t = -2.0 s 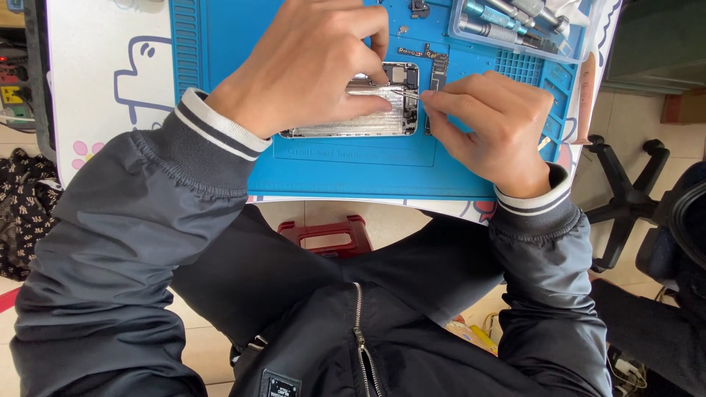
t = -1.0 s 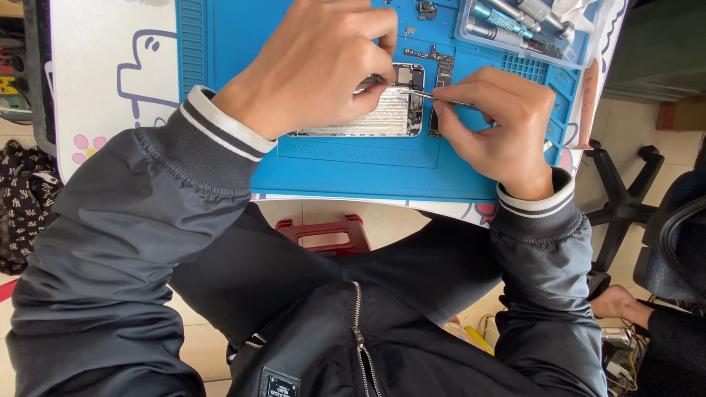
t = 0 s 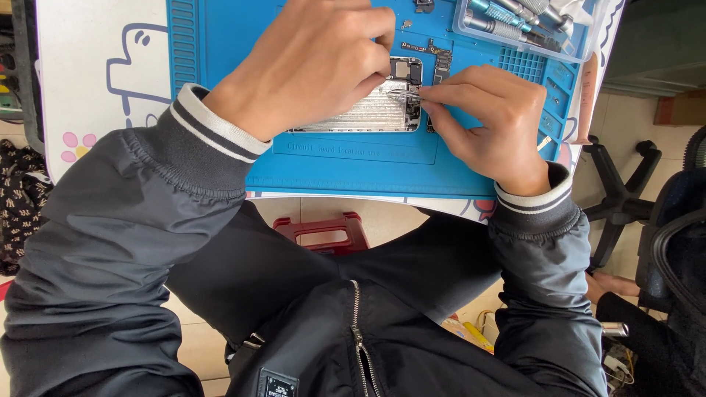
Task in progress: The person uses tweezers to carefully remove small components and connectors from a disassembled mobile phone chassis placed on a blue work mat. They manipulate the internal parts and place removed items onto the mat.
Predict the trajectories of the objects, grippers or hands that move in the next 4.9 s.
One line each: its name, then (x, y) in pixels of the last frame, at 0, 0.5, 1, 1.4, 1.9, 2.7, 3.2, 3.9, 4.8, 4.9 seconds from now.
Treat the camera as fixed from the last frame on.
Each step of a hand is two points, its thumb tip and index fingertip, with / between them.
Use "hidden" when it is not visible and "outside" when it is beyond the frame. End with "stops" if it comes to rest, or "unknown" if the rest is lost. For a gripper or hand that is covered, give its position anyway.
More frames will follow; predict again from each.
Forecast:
curved metal tweezers: (430, 100) (432, 93) (432, 89) (434, 89) (444, 91) (446, 90) (449, 92) (454, 89) (582, 73) (568, 78)
left hand: (387, 56)/(363, 73) (378, 59)/(361, 70) (384, 58)/(361, 72) (392, 53)/(359, 85) (383, 54)/(360, 80) (399, 73)/(389, 53) (403, 66)/(394, 54) (407, 72)/(397, 56) stops
right hand: (425, 95)/(422, 94) (434, 86)/(428, 93) (437, 82)/(429, 90) (435, 82)/(428, 89) (449, 83)/(439, 90) (446, 80)/(440, 87) (448, 83)/(440, 90) (453, 80)/(445, 88) (584, 68)/(565, 82) (560, 73)/(557, 72)

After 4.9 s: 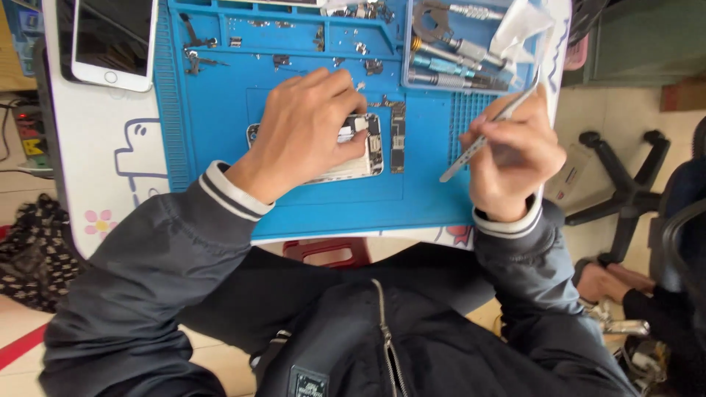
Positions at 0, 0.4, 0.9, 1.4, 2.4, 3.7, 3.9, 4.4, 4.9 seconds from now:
curved metal tweezers: (489, 132) (519, 131) (469, 126) (465, 126) (449, 128) (435, 131) (424, 161) (398, 176) (402, 175)
small black and silver phone module: (363, 124) (358, 129) (359, 130) (360, 136) stops
left hand: (364, 125)/(356, 114) (363, 129)/(355, 116) (366, 131)/(358, 116) (367, 139)/(363, 125) (369, 138)/(366, 119) (368, 138)/(359, 140) stops
right hand: (482, 128)/(479, 128) (508, 129)/(495, 115) (449, 118)/(443, 123) (446, 117)/(440, 124) (420, 124)/(410, 139) (411, 124)/(407, 152) (396, 157)/(405, 154) (386, 173)/(381, 163) (383, 169)/(379, 163)

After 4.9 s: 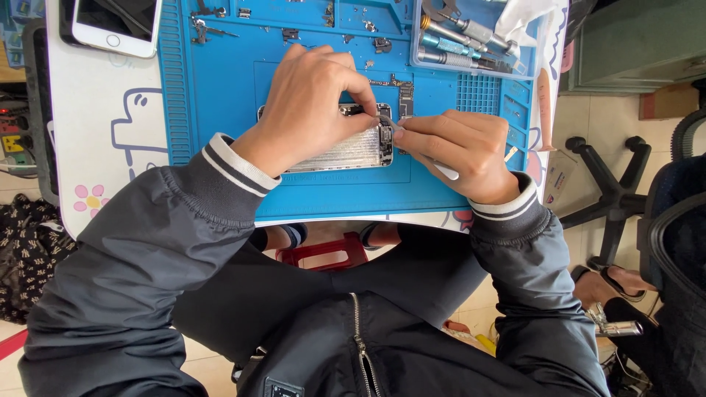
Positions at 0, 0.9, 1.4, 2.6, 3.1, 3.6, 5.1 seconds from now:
curved metal tweezers: (419, 149) (427, 144) (427, 137) (441, 123) (439, 124) (438, 122) (492, 182)
left hand: (379, 115)/(371, 117) (379, 118)/(369, 117) (381, 119)/(367, 119) (382, 118)/(379, 102) stops
right hand: (399, 144)/(396, 137) (395, 137)/(399, 130) (398, 132)/(400, 127) (414, 118)/(407, 123) (412, 122)/(406, 121) (411, 121)/(406, 122) (471, 190)/(482, 164)

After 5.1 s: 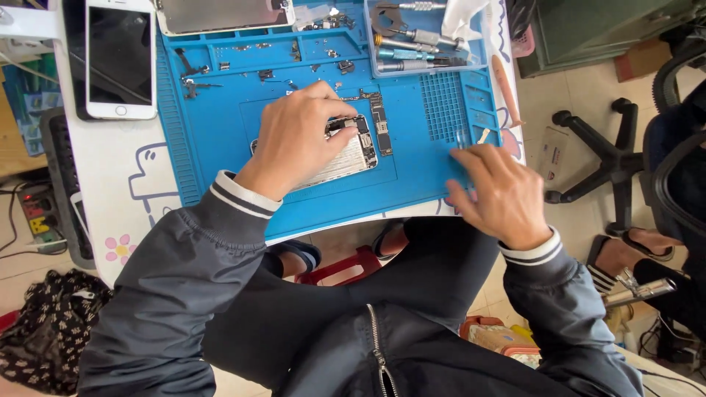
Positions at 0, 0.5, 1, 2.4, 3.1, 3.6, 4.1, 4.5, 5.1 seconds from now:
curved metal tweezers: (463, 165) (444, 175) stops
silver precision screwdriver: (426, 37) (426, 37) (424, 40) (392, 115) (385, 126) (379, 125) (376, 115) hidden hidden
right hand: (452, 178)/(456, 153) (479, 55)/(466, 55) (431, 39)/(436, 31) (370, 123)/(370, 114) (370, 135)/(372, 121) (369, 131)/(369, 124) (348, 117)/(368, 100) (355, 115)/(350, 95) (366, 101)/(350, 100)

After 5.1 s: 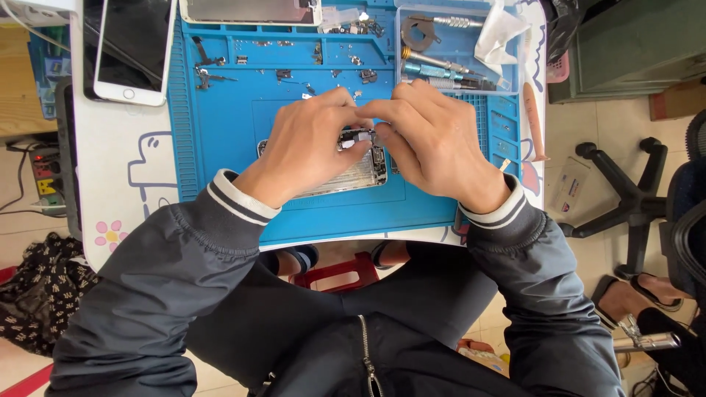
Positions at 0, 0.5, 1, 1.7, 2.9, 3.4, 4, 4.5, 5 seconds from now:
silver precision screwdriver: hidden hidden hidden hidden (417, 124) (386, 143) (379, 144) (377, 144) (370, 141)
left hand: (367, 136)/(367, 128) (369, 140)/(366, 128) (369, 142)/(367, 129) (367, 140)/(359, 138) (359, 146)/(365, 129) (348, 143)/(350, 129) (345, 135)/(349, 129) (351, 143)/(342, 136) (345, 143)/(343, 147)
right hand: (385, 116)/(368, 112) (370, 120)/(368, 117) (381, 123)/(373, 104) (372, 131)/(354, 127) (388, 122)/(389, 121) (364, 139)/(371, 143) (360, 137)/(361, 137) (356, 141)/(362, 136) (359, 141)/(363, 132)

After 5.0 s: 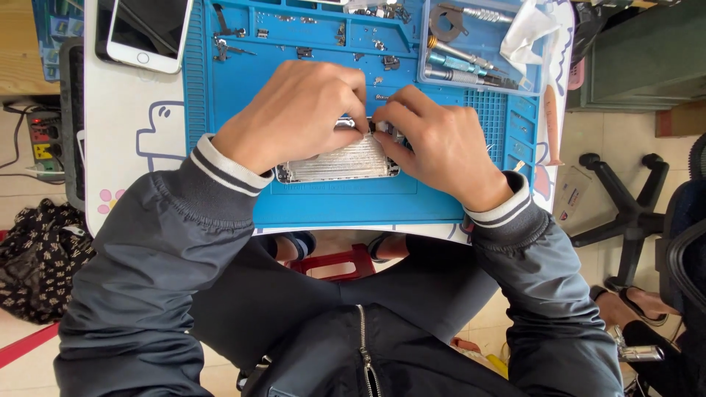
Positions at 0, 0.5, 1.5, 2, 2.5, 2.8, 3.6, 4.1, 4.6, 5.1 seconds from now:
silver precision screwdriver: (388, 129) (390, 130) (393, 137) (397, 143) (395, 141) (396, 141) (396, 140) (404, 139) (409, 131) (406, 132)
left hand: (362, 130)/(360, 133) (362, 133)/(349, 120) (365, 128)/(342, 127) (353, 125)/(349, 134) (348, 119)/(350, 127) (349, 113)/(352, 126) (340, 122)/(347, 135) (364, 127)/(354, 129) (361, 125)/(352, 141) (363, 130)/(356, 138)
right hand: (377, 128)/(382, 119) (376, 129)/(376, 115) (379, 130)/(371, 125) (368, 132)/(366, 126) (369, 130)/(366, 129) (368, 129)/(368, 129) (369, 130)/(369, 127) (371, 132)/(372, 127) (388, 130)/(382, 122) (390, 128)/(387, 125)

